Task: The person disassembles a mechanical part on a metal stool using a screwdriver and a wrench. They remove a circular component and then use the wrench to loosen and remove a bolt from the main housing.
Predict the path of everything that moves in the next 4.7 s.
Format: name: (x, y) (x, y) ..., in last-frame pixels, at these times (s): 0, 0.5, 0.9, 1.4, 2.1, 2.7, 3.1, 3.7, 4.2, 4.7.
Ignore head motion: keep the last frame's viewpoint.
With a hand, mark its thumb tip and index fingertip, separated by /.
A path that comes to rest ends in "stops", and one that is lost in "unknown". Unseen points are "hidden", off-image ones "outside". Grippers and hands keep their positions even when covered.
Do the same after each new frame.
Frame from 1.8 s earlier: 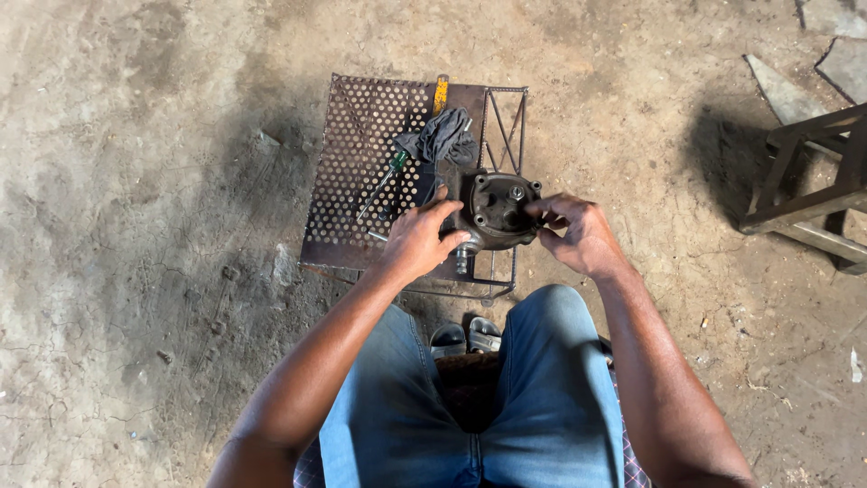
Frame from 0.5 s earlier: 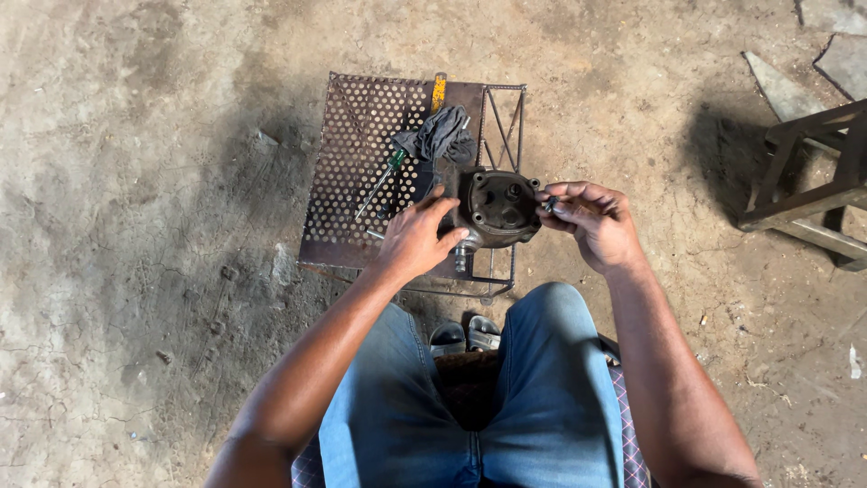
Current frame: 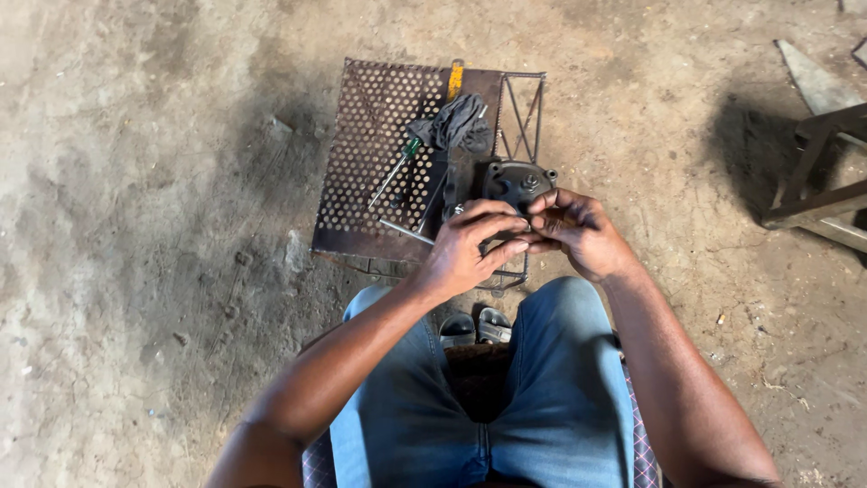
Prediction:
green-handled screwdriver: (396, 169) (396, 169) (396, 169) (396, 169) (398, 172) (389, 168) (362, 196) (622, 142) (596, 153) (575, 156)
left hand: (521, 246)/(520, 223) (522, 242)/(518, 225) (400, 194)/(396, 183) (394, 212)/(398, 200) (383, 198)/(379, 188) (354, 194)/(350, 195) (298, 219)/(301, 227) (512, 184)/(507, 167) (507, 249)/(501, 162) (511, 251)/(501, 162)
right hand: (538, 219)/(534, 211) (533, 225)/(529, 214) (544, 218)/(544, 203) (547, 218)/(546, 202) (554, 212)/(554, 201) (557, 213)/(557, 201) (553, 209)/(554, 200) (640, 123)/(717, 76) (595, 161)/(652, 125) (584, 161)/(628, 129)

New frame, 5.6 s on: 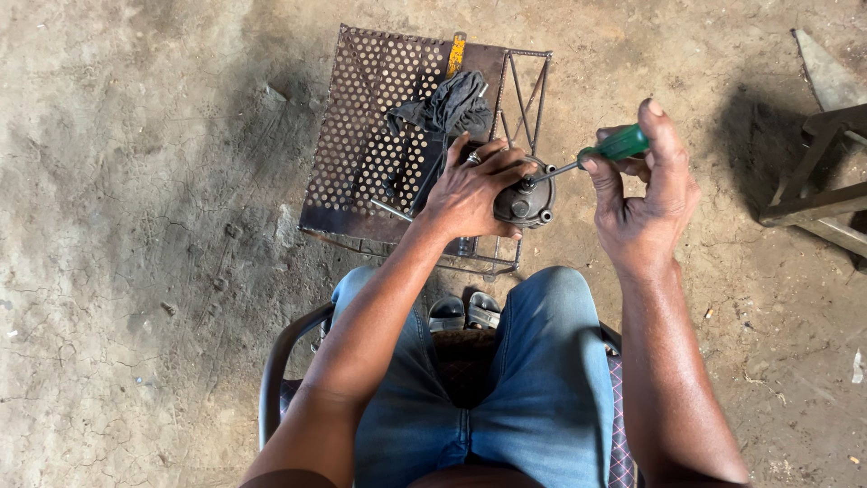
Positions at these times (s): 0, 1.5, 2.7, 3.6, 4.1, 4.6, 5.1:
green-handled screwdriver: (588, 160) (575, 156) (576, 178) (569, 181) stops
left hand: (513, 245)/(530, 166) (525, 229)/(530, 173) (524, 210)/(522, 175) (524, 202)/(525, 175) stops
right hand: (587, 154)/(646, 109) (596, 146)/(614, 107) (581, 176)/(607, 145) (570, 187)/(592, 162) (583, 188)/(598, 158) (595, 188)/(608, 151) (590, 192)/(600, 158)

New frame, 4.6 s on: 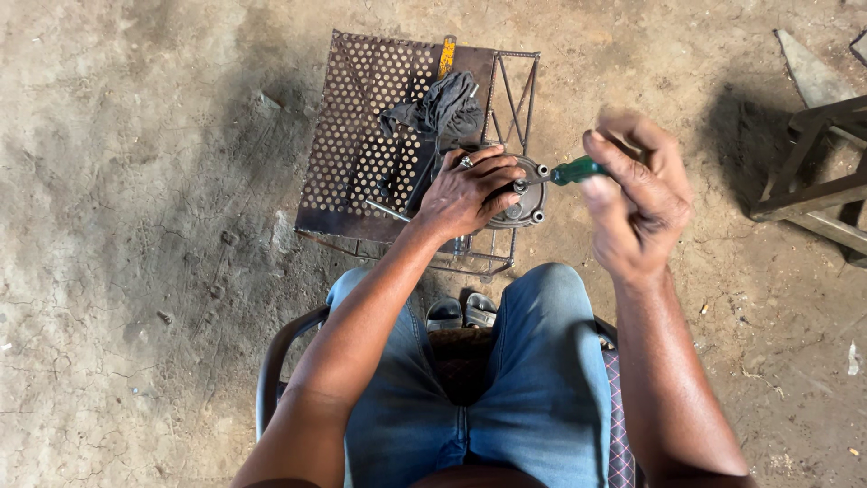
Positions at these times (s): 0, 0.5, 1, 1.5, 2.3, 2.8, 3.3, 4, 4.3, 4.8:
green-handled screwdriver: (562, 174) (557, 176) (554, 177) (556, 178) (552, 179) (553, 179) (641, 204) (540, 190) stops
metal lock nut: (519, 187) (518, 187) (518, 187) (518, 188) (517, 187) (519, 187) (480, 156) (451, 140) (347, 126) (377, 137)
left hand: (518, 200)/(517, 173) (518, 201)/(517, 174) (518, 200)/(517, 175) (518, 202)/(516, 175) (518, 201)/(517, 173) (519, 202)/(517, 172) (480, 150)/(479, 137) (460, 153)/(452, 132) (358, 126)/(344, 119) (382, 147)/(370, 131)
right hand: (582, 181)/(593, 145) (577, 185)/(585, 152) (579, 175)/(579, 150) (567, 181)/(579, 157) (562, 183)/(573, 156) (549, 186)/(578, 156) (690, 184)/(697, 161) (519, 199)/(522, 182) (521, 194)/(524, 178) (521, 189)/(524, 173)

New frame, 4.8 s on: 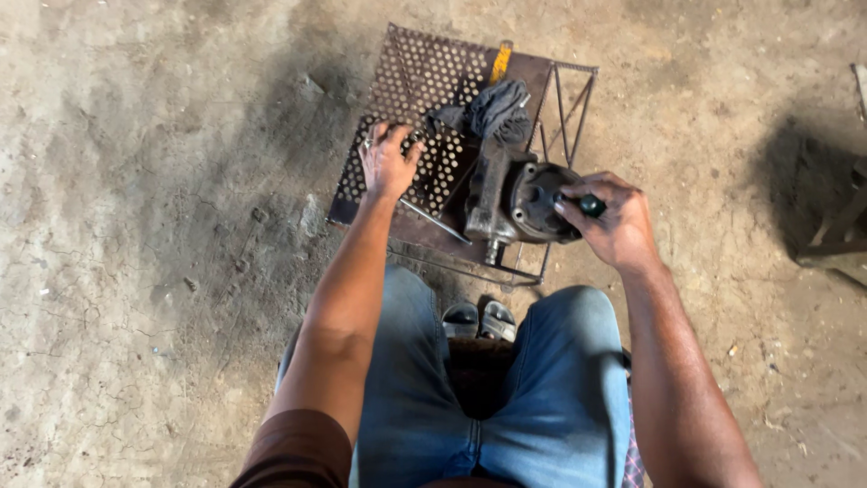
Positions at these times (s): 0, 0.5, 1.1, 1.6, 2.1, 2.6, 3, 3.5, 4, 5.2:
green-handled screwdriver: (581, 203) (582, 203) (680, 202) (639, 151) (635, 160) (626, 173) (617, 179) (618, 180) (607, 183) (609, 189)
left hand: (420, 147)/(410, 129) (504, 188)/(489, 128) (521, 241)/(527, 158) (520, 243)/(528, 153) stops
right hand: (560, 207)/(566, 190) (563, 210)/(568, 187) (699, 168)/(701, 159) (679, 122)/(689, 95) (682, 141)/(669, 125) (676, 145)/(650, 132) (627, 172)/(616, 128) (633, 172)/(669, 112) (617, 187)/(636, 152) (622, 180)/(629, 156)

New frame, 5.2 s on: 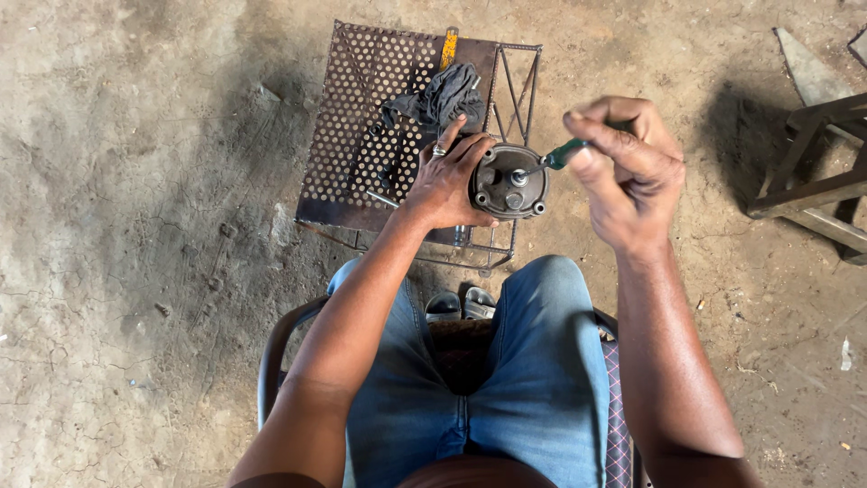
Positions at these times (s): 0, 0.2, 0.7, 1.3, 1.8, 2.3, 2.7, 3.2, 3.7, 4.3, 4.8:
right hand: (567, 149)/(571, 125) (578, 148)/(580, 133) (566, 150)/(576, 130) (569, 151)/(586, 123) (584, 152)/(592, 123) (589, 150)/(594, 124) (595, 146)/(597, 120) (561, 161)/(582, 123) (566, 158)/(581, 127) (581, 151)/(587, 131) (561, 158)/(580, 127)

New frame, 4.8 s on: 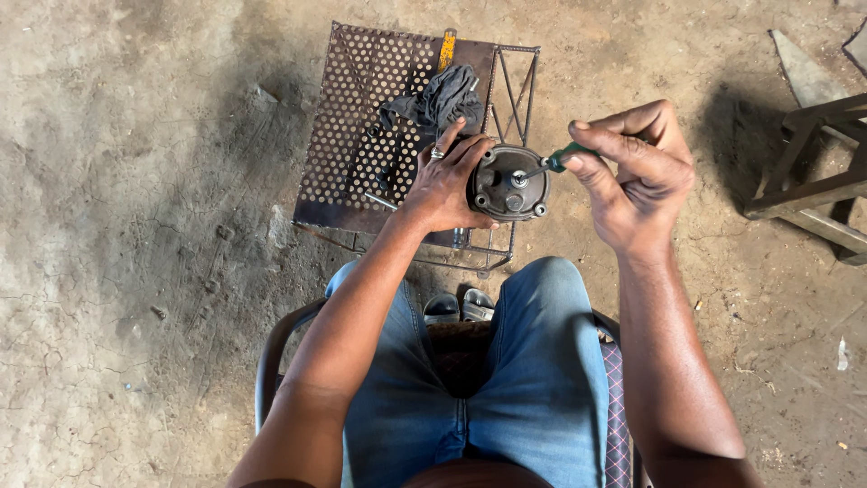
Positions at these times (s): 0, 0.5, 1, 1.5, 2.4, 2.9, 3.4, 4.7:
green-handled screwdriver: (558, 161) (556, 161) (558, 158) (561, 156) (560, 158) (557, 159) (560, 140) (567, 108)
left hand: (487, 233)/(487, 140) (487, 232)/(488, 139) (489, 233)/(489, 140) (489, 233)/(489, 139) (489, 232)/(489, 139) (489, 236)/(489, 140) (504, 222)/(483, 138) (503, 226)/(513, 138)
right hand: (560, 160)/(579, 129) (557, 162)/(576, 124) (581, 153)/(588, 119) (583, 152)/(593, 119) (561, 153)/(583, 116) (586, 156)/(592, 123) (579, 134)/(586, 94) (578, 86)/(597, 51)

